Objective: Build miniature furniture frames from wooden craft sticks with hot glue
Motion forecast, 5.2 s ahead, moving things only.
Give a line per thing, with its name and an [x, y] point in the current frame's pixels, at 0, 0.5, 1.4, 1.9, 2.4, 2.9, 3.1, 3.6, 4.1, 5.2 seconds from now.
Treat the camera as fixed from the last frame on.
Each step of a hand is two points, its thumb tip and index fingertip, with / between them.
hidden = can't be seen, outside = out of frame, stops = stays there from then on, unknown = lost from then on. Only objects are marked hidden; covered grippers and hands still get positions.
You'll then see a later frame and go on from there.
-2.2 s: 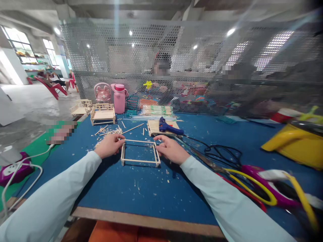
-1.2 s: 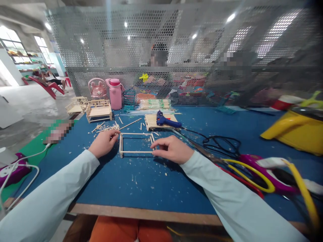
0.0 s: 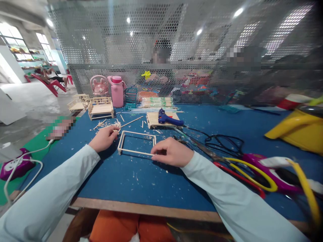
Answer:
rectangular wooden stick frame: [137, 144] [141, 139] [142, 135] [144, 138] [146, 137] [145, 136] [145, 135] [138, 137] [144, 139] [140, 142]
left hand: [118, 132]/[120, 130] [123, 135]/[126, 133] [123, 130]/[125, 128] [128, 134]/[129, 132] [129, 131]/[130, 130] [127, 130]/[129, 128] [123, 131]/[128, 122] [123, 128]/[124, 122] [122, 125]/[125, 120] [125, 143]/[130, 135]
right hand: [152, 158]/[152, 159] [158, 141]/[158, 145] [165, 125]/[160, 134] [166, 125]/[160, 134] [166, 124]/[162, 133] [168, 126]/[164, 134] [168, 128]/[167, 138] [153, 140]/[153, 150] [164, 125]/[160, 134] [159, 155]/[153, 144]

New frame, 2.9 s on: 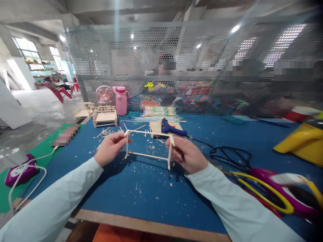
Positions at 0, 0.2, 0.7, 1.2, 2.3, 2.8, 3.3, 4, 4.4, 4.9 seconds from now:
rectangular wooden stick frame: [148, 146] [148, 145] [141, 147] [147, 150] [143, 152] stops
long wooden stick: [138, 128] [138, 128] [138, 128] [138, 128] [138, 128] [138, 128] [138, 128] [135, 131] [136, 131] [123, 113]
left hand: [130, 139]/[132, 137] [126, 141]/[131, 131] [126, 138]/[127, 131] [126, 134]/[129, 129] [128, 153]/[133, 144] [106, 129]/[106, 126] [124, 134]/[123, 135] [120, 133]/[123, 133] [125, 133]/[125, 134] [114, 126]/[115, 122]
right hand: [171, 137]/[167, 145] [171, 140]/[170, 150] [157, 151]/[156, 161] [167, 135]/[163, 145] [163, 166]/[156, 155] [161, 151]/[158, 147] [160, 143]/[160, 144] [160, 145]/[158, 146] stops

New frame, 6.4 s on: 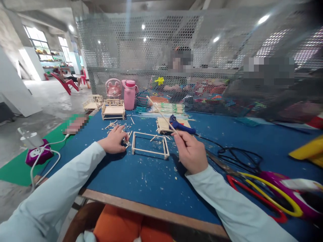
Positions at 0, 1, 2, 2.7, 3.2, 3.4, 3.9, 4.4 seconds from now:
rectangular wooden stick frame: [150, 145] [150, 144] [150, 137] stops
long wooden stick: [161, 114] [154, 130] [154, 141] stops
left hand: [123, 150]/[127, 142] [137, 151]/[136, 140] [136, 133]/[134, 134] stops
right hand: [176, 135]/[170, 135] [169, 144]/[171, 150] [178, 145]/[172, 145] [174, 144]/[169, 145] [175, 144]/[171, 144] [176, 143]/[171, 144] [175, 144]/[171, 145] [170, 144]/[168, 145]

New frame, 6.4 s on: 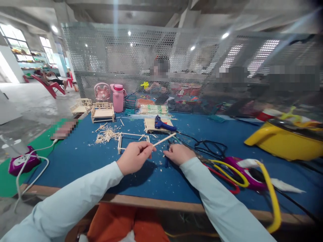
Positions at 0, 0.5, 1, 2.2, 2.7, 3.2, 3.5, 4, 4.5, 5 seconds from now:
rectangular wooden stick frame: [133, 141] [133, 141] [133, 141] [133, 141] [133, 141] [133, 141] [133, 141] [133, 141] [138, 138] [139, 138]
long wooden stick: [161, 141] [171, 147] [183, 156] [152, 131] [154, 134] [149, 145] [153, 149] [140, 134] [141, 139] [140, 141]
blue-handled cutting pliers: [168, 153] [187, 154] [179, 153] [162, 148] [159, 150] [177, 149] [179, 143] stops
left hand: [153, 146]/[156, 152] [160, 152]/[164, 158] [169, 160]/[169, 172] [149, 137]/[150, 145] [150, 141]/[148, 153] [150, 143]/[158, 148] [154, 153]/[148, 136] [126, 140]/[127, 136] [129, 142]/[130, 143] [128, 137]/[128, 138]
right hand: [165, 150]/[171, 157] [183, 151]/[180, 145] [164, 174]/[156, 156] [174, 161]/[155, 142] [169, 159]/[158, 141] [176, 156]/[170, 148] [167, 155]/[172, 140] [153, 140]/[149, 141] [154, 143]/[151, 145] [153, 144]/[150, 144]

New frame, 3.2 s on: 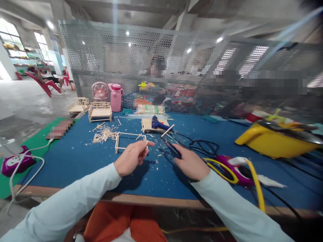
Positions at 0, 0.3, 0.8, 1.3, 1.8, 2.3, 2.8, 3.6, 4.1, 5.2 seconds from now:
rectangular wooden stick frame: [130, 142] [130, 142] [130, 142] [135, 138] [136, 137] [138, 143] stops
long wooden stick: [146, 145] [150, 148] [137, 133] [138, 138] [137, 140] [138, 150] stops
left hand: [147, 142]/[155, 147] [151, 152]/[145, 135] [124, 139]/[124, 135] [127, 141]/[127, 142] [126, 136]/[125, 138] [125, 145]/[124, 142] [125, 156]/[127, 141] [129, 154]/[127, 151] [128, 152]/[126, 152] [127, 152]/[125, 153]
right hand: [172, 155]/[166, 147] [163, 154]/[168, 139] [150, 140]/[146, 140] [151, 143]/[148, 144] [150, 143]/[147, 144] [161, 135]/[157, 135] [151, 152]/[152, 155] [145, 153]/[146, 155] [162, 145]/[156, 140] [150, 153]/[148, 154]

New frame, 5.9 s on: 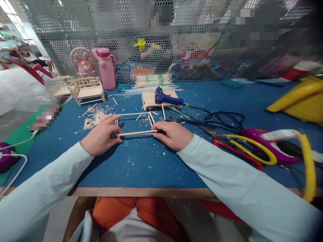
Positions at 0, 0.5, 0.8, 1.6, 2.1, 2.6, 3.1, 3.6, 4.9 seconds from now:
rectangular wooden stick frame: [136, 124] [136, 124] [136, 124] [137, 126] [144, 133] [145, 137] [145, 135] [140, 128] [143, 128]
long wooden stick: [136, 133] [136, 133] [136, 133] [137, 132] [142, 142] [143, 145] [142, 143] [138, 129] [140, 126]
left hand: [122, 139]/[120, 137] [122, 138]/[120, 136] [122, 138]/[119, 136] [122, 132]/[121, 131] [124, 137]/[125, 137] [125, 139]/[126, 138] [124, 133]/[126, 132] [124, 133]/[123, 126] [141, 135]/[139, 141]
right hand: [154, 134]/[153, 135] [154, 134]/[153, 136] [153, 134]/[152, 136] [157, 138]/[151, 123] [137, 144]/[134, 146] [139, 148]/[126, 142] [139, 147]/[128, 143] [131, 124]/[127, 120] [139, 126]/[134, 120]

